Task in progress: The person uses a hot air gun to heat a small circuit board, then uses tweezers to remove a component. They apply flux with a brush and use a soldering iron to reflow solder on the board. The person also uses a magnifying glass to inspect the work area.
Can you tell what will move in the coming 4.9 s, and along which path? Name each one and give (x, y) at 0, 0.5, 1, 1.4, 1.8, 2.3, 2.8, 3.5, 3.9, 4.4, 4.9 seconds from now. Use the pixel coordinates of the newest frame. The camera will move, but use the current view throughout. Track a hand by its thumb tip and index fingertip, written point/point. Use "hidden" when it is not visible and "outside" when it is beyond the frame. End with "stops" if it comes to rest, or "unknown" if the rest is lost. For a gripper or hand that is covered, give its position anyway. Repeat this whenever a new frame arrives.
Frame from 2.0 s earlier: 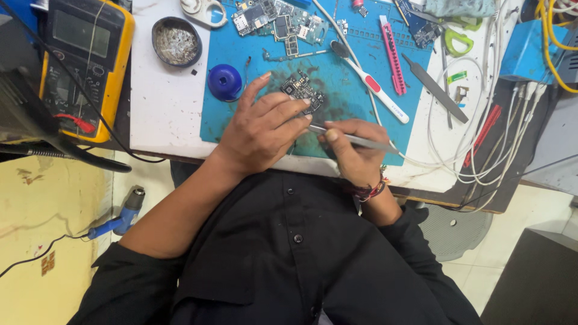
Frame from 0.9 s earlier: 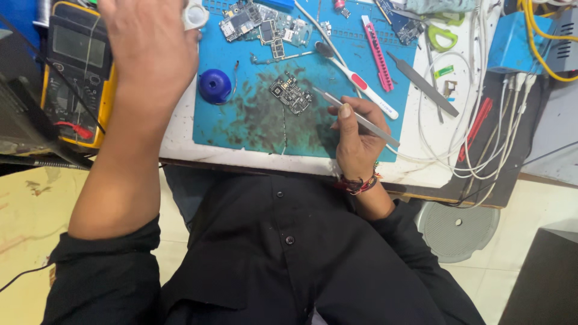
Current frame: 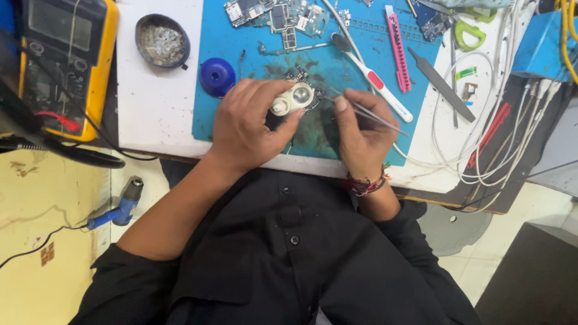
white folding magnifier loupe: (293, 99) (297, 102) (296, 103) (297, 103) (296, 105) (294, 107) (284, 104) (283, 106) (280, 103) (293, 102) (297, 104)
metal tweezers: (366, 112) (357, 114) (356, 118) (356, 120) (355, 122) (359, 110) (359, 129) (425, 88) (467, 60) stops
pink utility knife: (398, 50) (398, 50) (398, 50) (398, 50) (398, 50) (398, 50) (398, 50) (398, 50) (417, 44) (348, 98) (386, 110)
left hand: (298, 111)/(291, 88) (304, 110)/(293, 88) (305, 111)/(292, 90) (305, 112)/(293, 91) (304, 113)/(292, 91) (301, 116)/(289, 95) (302, 126)/(303, 118) (293, 119)/(276, 90) (287, 115)/(274, 89) (300, 112)/(289, 85) (302, 116)/(295, 90)
right hand: (342, 101)/(348, 93) (334, 105)/(341, 100) (330, 108)/(335, 101) (329, 109)/(334, 103) (327, 110)/(333, 104) (342, 104)/(350, 97) (332, 127)/(343, 118) (446, 66)/(472, 48) (416, 53)/(427, 45) (340, 106)/(341, 84) (357, 151)/(389, 98)

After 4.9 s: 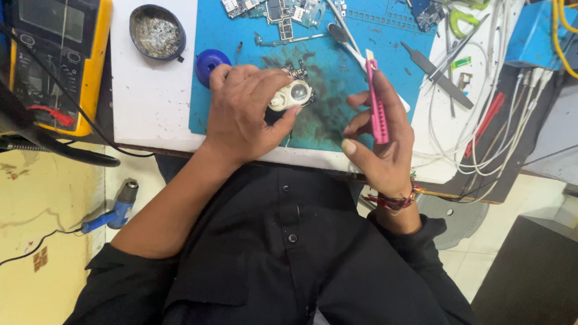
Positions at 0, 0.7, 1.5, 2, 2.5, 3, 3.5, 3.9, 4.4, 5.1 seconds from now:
white folding magnifier loupe: (290, 96) (292, 100) (291, 101) (290, 102) (290, 102) (289, 102) (290, 102) (291, 102) (292, 101) (279, 101)
pink utility knife: (377, 99) (340, 123) (338, 127) (337, 128) (336, 131) (336, 131) (337, 131) (338, 130) (340, 129) (399, 53)
left hand: (295, 107)/(288, 81) (300, 111)/(288, 82) (299, 110)/(288, 85) (300, 111)/(288, 84) (300, 111)/(287, 79) (300, 111)/(287, 79) (299, 112)/(286, 83) (300, 111)/(287, 85) (301, 111)/(288, 85) (289, 109)/(277, 88)
right hand: (350, 141)/(379, 88) (323, 110)/(328, 103) (315, 112)/(320, 102) (313, 113)/(319, 102) (313, 115)/(317, 106) (312, 114)/(316, 106) (313, 113)/(318, 105) (313, 113)/(318, 105) (317, 113)/(321, 106) outside

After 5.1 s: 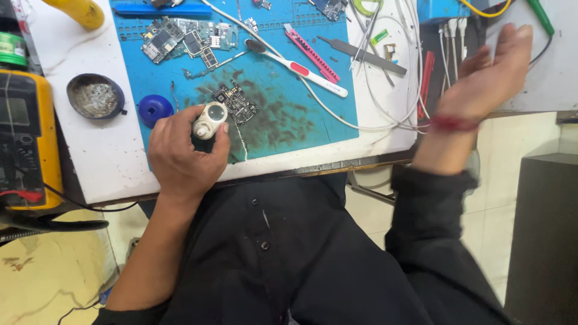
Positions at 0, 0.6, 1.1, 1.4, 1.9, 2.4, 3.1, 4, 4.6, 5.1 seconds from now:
white folding magnifier loupe: (210, 120) (206, 107) (220, 124) (229, 127) stops
green soldering iron: (540, 14) (530, 90) (294, 140) (289, 140) (289, 141) stops
left hand: (223, 125)/(204, 110) (216, 115)/(196, 97) (227, 127)/(210, 110) (235, 134)/(222, 116) stops
right hand: (528, 45)/(519, 32) (516, 47)/(516, 45) (277, 129)/(284, 123) (272, 128)/(278, 125) stops

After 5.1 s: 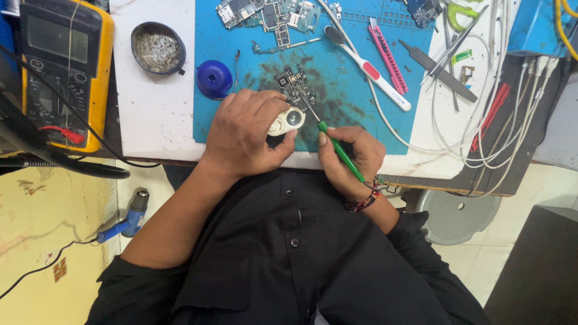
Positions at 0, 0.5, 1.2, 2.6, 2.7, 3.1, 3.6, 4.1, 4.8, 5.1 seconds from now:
white folding magnifier loupe: (286, 122) (287, 122) (287, 121) (250, 86) stops
green soldering iron: (340, 152) (340, 153) (340, 153) (359, 146) (364, 147) (365, 149) (341, 152) (343, 146) stops
left hand: (293, 130)/(286, 109) (292, 130)/(285, 110) (292, 130)/(286, 110) (279, 113)/(255, 85) (297, 120)/(263, 84) (300, 118)/(272, 75) (287, 120)/(264, 84) (287, 116)/(269, 88) stops
right hand: (324, 134)/(332, 131) (324, 135)/(332, 132) (324, 136)/(333, 134) (344, 131)/(353, 124) (352, 131)/(359, 125) (353, 135)/(360, 127) (322, 139)/(329, 134) (326, 132)/(334, 128) (324, 130)/(331, 127) (323, 131)/(328, 128)

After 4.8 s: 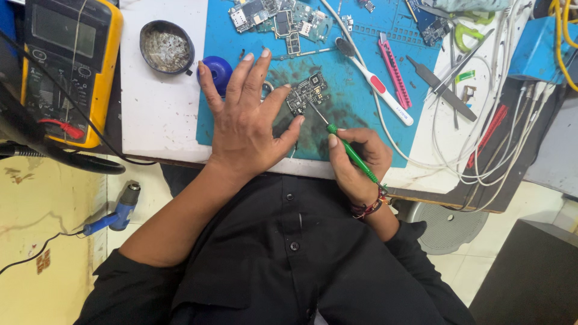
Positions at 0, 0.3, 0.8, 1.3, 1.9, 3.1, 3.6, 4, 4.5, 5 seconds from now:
left hand: (302, 120)/(284, 90) (301, 120)/(285, 91) (302, 120)/(285, 92) (303, 120)/(286, 91) (302, 120)/(285, 92) (302, 121)/(286, 92) (302, 120)/(287, 91) (283, 110)/(291, 87) (285, 104)/(288, 87) (300, 123)/(287, 83)

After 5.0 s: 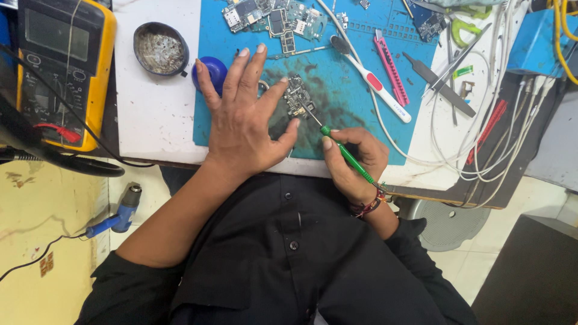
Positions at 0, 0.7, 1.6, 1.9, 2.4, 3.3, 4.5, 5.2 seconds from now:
left hand: (297, 122)/(284, 82) (300, 123)/(283, 83) (300, 124)/(283, 82) (300, 124)/(283, 83) (299, 124)/(283, 83) (300, 125)/(284, 82) (298, 125)/(283, 98) (298, 124)/(284, 98)

